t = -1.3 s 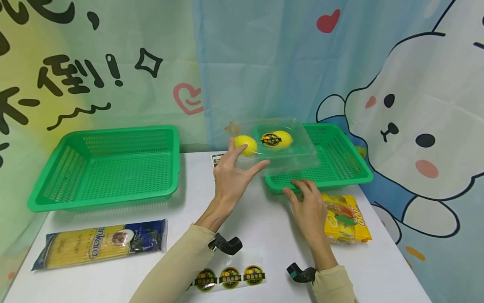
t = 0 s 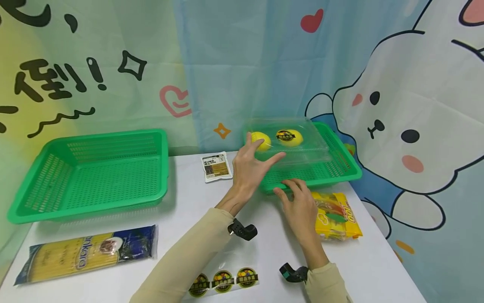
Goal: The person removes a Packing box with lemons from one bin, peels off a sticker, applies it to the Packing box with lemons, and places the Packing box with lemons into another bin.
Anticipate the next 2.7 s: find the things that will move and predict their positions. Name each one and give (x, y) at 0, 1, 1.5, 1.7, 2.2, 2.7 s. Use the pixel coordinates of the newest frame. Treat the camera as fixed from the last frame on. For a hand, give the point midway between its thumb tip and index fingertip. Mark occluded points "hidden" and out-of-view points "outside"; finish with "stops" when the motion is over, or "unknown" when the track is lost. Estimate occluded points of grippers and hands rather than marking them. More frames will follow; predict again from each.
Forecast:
clear plastic box with lemons: (287, 144) (296, 150) (292, 153) stops
left hand: (279, 149) (291, 152) (291, 155) (291, 156) (291, 161) (289, 163)

